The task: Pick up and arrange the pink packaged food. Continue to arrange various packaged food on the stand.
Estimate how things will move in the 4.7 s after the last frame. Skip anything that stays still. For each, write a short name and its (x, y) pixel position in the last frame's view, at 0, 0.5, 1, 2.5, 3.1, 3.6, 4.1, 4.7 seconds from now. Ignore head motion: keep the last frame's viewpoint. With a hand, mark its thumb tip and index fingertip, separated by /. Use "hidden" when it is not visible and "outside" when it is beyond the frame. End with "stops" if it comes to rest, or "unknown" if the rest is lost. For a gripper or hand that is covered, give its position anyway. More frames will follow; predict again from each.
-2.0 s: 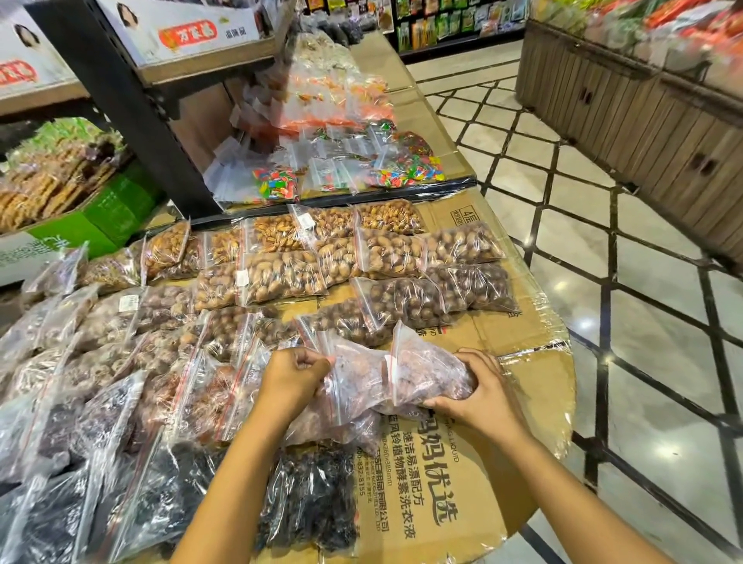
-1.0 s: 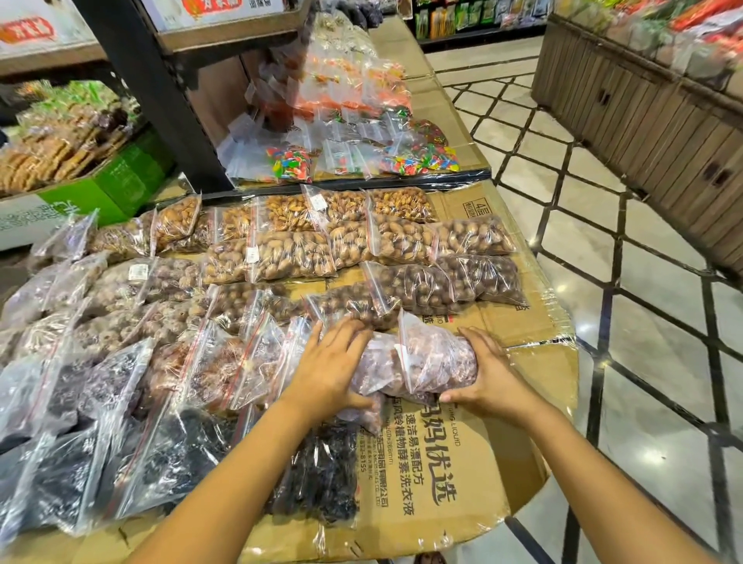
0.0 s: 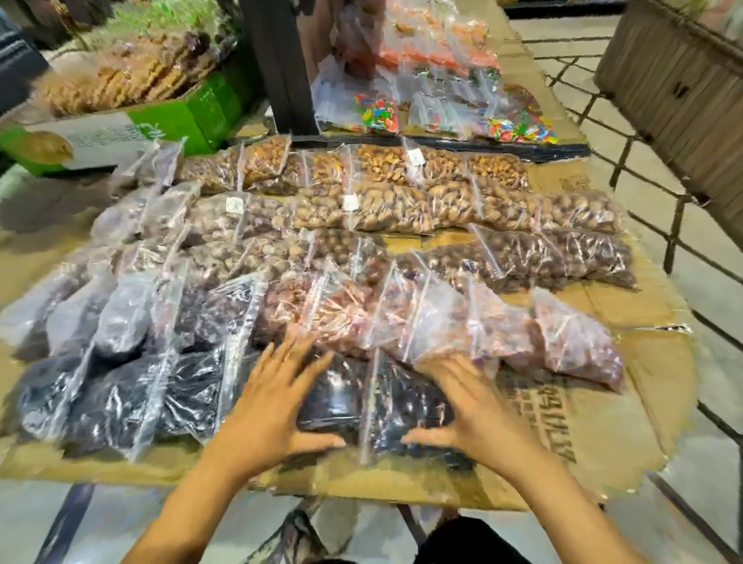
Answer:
black dried fruit bag: (49, 395) (49, 395) (49, 395) (49, 395) (49, 395) (49, 395) (54, 396) (102, 401)
black dried fruit bag: (197, 393) (197, 393) (186, 398) (155, 386) stops
frosted purple plum bag: (35, 312) (35, 312) (35, 312) (57, 309) outside (50, 307) stops
frosted purple plum bag: (79, 316) (79, 316) (79, 316) (26, 308) (3, 311) (65, 312) stops
frosted purple plum bag: (128, 314) (128, 314) (128, 314) hidden (111, 307) stops
left hand: (350, 436)/(333, 351) (329, 442)/(332, 346) (216, 435)/(207, 340) outside/(46, 267) outside/(46, 233) (93, 269)/(89, 276) outside/(24, 327) (10, 434)/(63, 343)
right hand: (401, 432)/(415, 362) (367, 455)/(417, 381) (300, 461)/(377, 380) (78, 271)/(105, 262) (122, 285)/(109, 291) (127, 305)/(122, 309) (140, 362)/(155, 369) (140, 377)/(165, 374)

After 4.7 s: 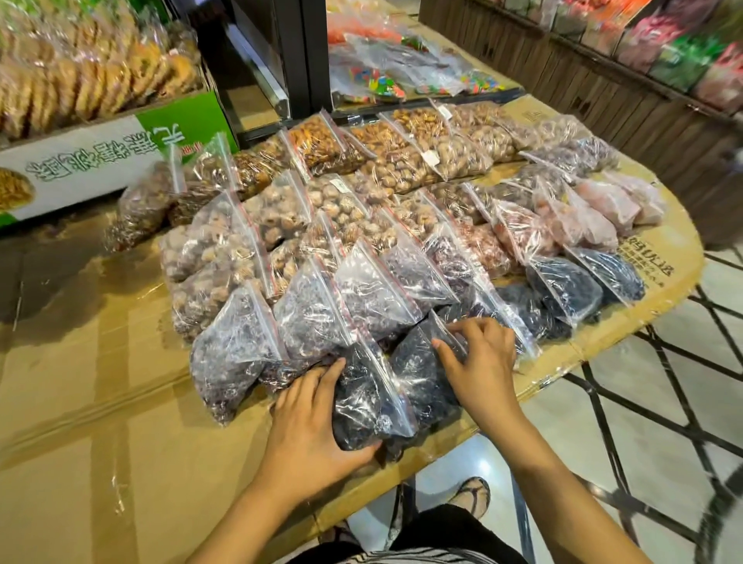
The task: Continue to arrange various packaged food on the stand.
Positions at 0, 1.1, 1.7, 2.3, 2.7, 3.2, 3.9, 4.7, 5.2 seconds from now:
black dried fruit bag: (369, 401) (386, 383) (376, 379) (352, 408) stops
black dried fruit bag: (427, 372) (439, 356) stops
frosted purple plum bag: (232, 352) (232, 352) (232, 352) (236, 337) (258, 348) (244, 362) (244, 362) (244, 362) (261, 351)
bag of round tan nuts: (207, 238) (207, 238) (207, 238) (207, 238) (207, 238) (199, 235) (223, 235) (236, 231) (211, 240)
bag of round tan nuts: (215, 293) (215, 293) (215, 293) (215, 293) (215, 293) (216, 297) (229, 303) (237, 292) (233, 280)
left hand: (385, 440)/(341, 349) (415, 432)/(350, 334) (426, 410)/(357, 348) (254, 328)/(174, 313) (259, 354)/(230, 320) (176, 247)/(142, 222) (207, 238)/(204, 218) (219, 246)/(196, 212) (249, 321)/(233, 273)
right hand: (436, 339)/(449, 329) (508, 326)/(532, 319) (512, 320)/(522, 328) (437, 278)/(443, 283) (397, 253)/(414, 251) (228, 254)/(256, 251) (246, 265)/(247, 262) (262, 251)/(257, 254) (358, 240)/(366, 234)

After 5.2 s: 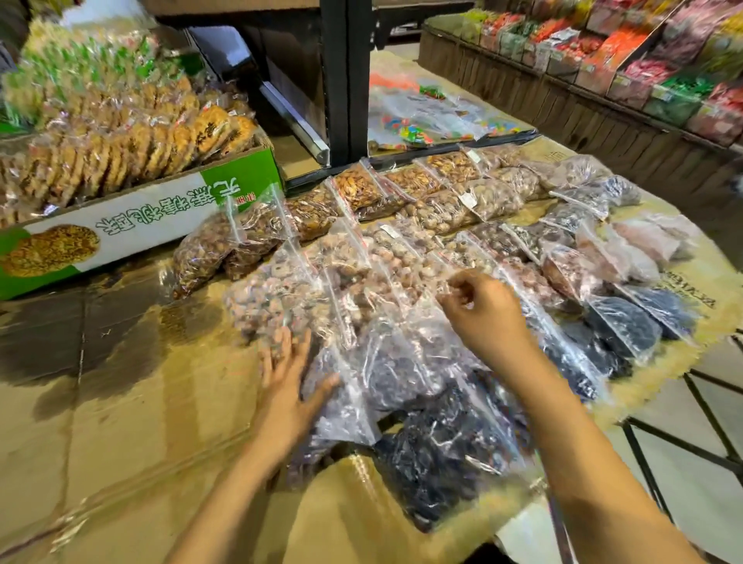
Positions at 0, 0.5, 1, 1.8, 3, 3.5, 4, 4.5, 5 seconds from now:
pink snack bag: (674, 233) (674, 233) (674, 233) (674, 233) (645, 246) (671, 248) (672, 259) stops
pink snack bag: (646, 242) (646, 242) (646, 242) (646, 242) (650, 244) (668, 245) (680, 253) stops
reddish dried fruit bag: (569, 272) (584, 272) (568, 277) (573, 274) (579, 269) stops
frosted purple plum bag: (334, 401) (318, 411) stops
left hand: (333, 374)/(309, 324) (447, 290)/(394, 264) (571, 250)/(533, 243) (552, 250)/(559, 256) (683, 260)/(635, 220) (692, 255)/(657, 230) (710, 259)/(659, 234) (711, 258)/(661, 235) (699, 274)/(655, 231)
right hand: (438, 292)/(442, 284) (566, 257)/(563, 245) (616, 259)/(625, 260) (618, 275)/(615, 275) (691, 262)/(653, 222) (707, 257)/(690, 227) (721, 266)/(688, 235) (718, 268)/(687, 234) (732, 260)/(683, 237)

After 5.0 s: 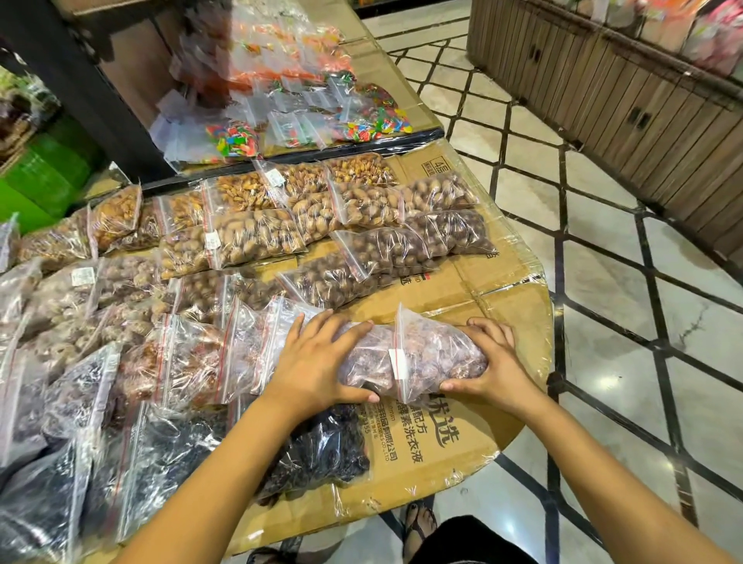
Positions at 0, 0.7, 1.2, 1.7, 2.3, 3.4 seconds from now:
pink snack bag: (437, 355) (427, 332) (425, 326) (440, 328) stops
pink snack bag: (367, 358) (363, 344) stops
pink snack bag: (284, 340) (284, 340) (284, 340) (300, 348) (298, 357) (298, 357)
black dried fruit bag: (318, 448) (318, 448) (318, 448) (318, 448) (278, 444) (215, 498)
black dried fruit bag: hidden hidden hidden hidden (194, 466) (159, 498)
left hand: (381, 398)/(371, 317) (377, 386)/(348, 295) (356, 370)/(326, 300) (323, 314)/(331, 290) (240, 500)/(203, 433) outside
right hand: (442, 387)/(449, 325) (436, 355)/(439, 303) (426, 351)/(434, 297) (378, 342)/(399, 295) (282, 501)/(292, 392) (10, 520)/(55, 446)

